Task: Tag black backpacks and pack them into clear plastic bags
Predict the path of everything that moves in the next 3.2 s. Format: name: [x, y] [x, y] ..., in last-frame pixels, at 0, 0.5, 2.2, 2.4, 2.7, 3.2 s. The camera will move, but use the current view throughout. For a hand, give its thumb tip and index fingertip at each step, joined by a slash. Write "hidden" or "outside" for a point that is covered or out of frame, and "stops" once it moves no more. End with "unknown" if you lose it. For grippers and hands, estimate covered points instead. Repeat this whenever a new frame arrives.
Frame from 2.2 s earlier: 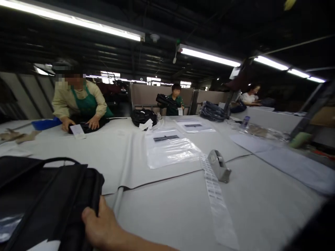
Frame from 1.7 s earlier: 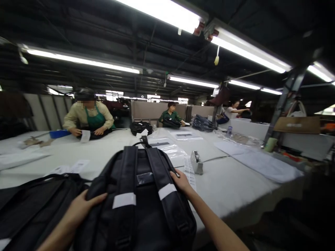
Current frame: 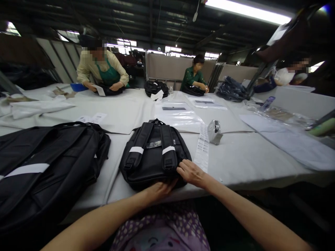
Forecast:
left hand: [170, 191]/[177, 185] [176, 189]/[180, 176] unknown
right hand: [179, 171]/[178, 174] [181, 169]/[181, 172] [195, 169]/[190, 159] [189, 164]/[184, 161] [190, 167]/[185, 165] [189, 166]/[183, 161]

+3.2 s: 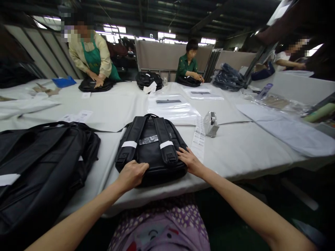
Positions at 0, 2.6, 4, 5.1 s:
black backpack: [151, 149] [152, 155] [153, 153] [158, 156]
left hand: [139, 173]/[143, 173] [92, 218]/[93, 222] [147, 198]/[158, 187] [143, 190]/[146, 181]
right hand: [183, 163]/[176, 159] [182, 182]/[174, 178] [168, 171]/[171, 153] [174, 174]/[170, 168]

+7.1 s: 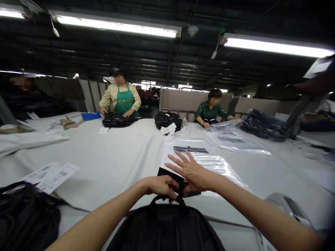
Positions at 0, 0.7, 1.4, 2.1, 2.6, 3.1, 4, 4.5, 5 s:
black backpack: [167, 230] [167, 230] [167, 230] [167, 230] [167, 230] [167, 230] [167, 230] outside outside
bunch of paper hang tags: [172, 178] [166, 195] [181, 203] [174, 218] [184, 232] [181, 250] outside outside outside
left hand: [174, 199]/[179, 198] [167, 186]/[175, 183] [176, 197]/[175, 191] [185, 228]/[174, 208] [176, 242]/[172, 200] [178, 239]/[177, 244] [170, 207]/[166, 200] outside/[164, 221] outside/[155, 231]
right hand: [187, 194]/[167, 167] [195, 194]/[189, 192] [197, 215]/[188, 214] [179, 236]/[179, 242] [185, 219]/[182, 225] [190, 234]/[181, 244] [180, 249]/[176, 247] [184, 239]/[185, 241] [157, 250]/outside

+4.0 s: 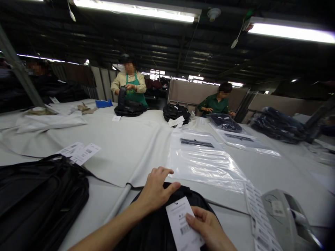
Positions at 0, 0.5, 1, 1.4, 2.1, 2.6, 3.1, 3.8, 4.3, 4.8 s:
black backpack: [165, 224] [165, 230] [168, 232] [174, 229] [175, 228] outside outside outside outside [180, 210]
bunch of paper hang tags: [183, 224] [186, 224] [167, 224] [177, 224] stops
left hand: [179, 186]/[175, 181] [169, 231]/[171, 198] [158, 223]/[164, 204] [153, 188]/[157, 183] [172, 192]/[167, 199] [171, 191]/[168, 193] unknown
right hand: [186, 216]/[181, 216] [187, 213]/[188, 214] [165, 218]/[162, 219] [193, 191]/[189, 192] [196, 197]/[197, 210] [209, 211]/[201, 196] outside unknown

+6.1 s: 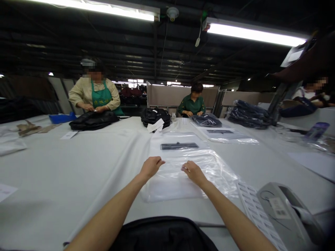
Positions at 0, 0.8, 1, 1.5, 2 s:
clear plastic bag: [186, 169] [177, 170] [182, 169] [177, 184] [176, 184]
left hand: [164, 162]/[160, 166] [128, 166]/[128, 164] [134, 198]/[133, 190] [118, 225]/[114, 230] [121, 223]/[114, 231]
right hand: [183, 169]/[183, 169] [217, 170]/[222, 175] [219, 169]/[228, 174] [206, 216]/[209, 226] [192, 207]/[204, 211]

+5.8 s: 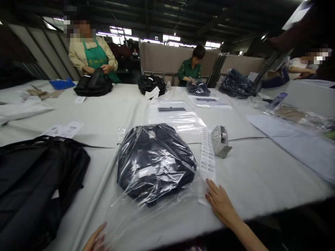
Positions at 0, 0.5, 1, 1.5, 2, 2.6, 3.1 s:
clear plastic bag: [156, 178] [158, 177] [154, 191] [154, 198] [151, 196] [153, 184] [152, 184]
right hand: [210, 194]/[206, 184] [205, 193]/[209, 178] [220, 232]/[219, 221] outside/[228, 245] [165, 223]/[165, 215] [169, 205]/[166, 206] [172, 230]/[166, 216]

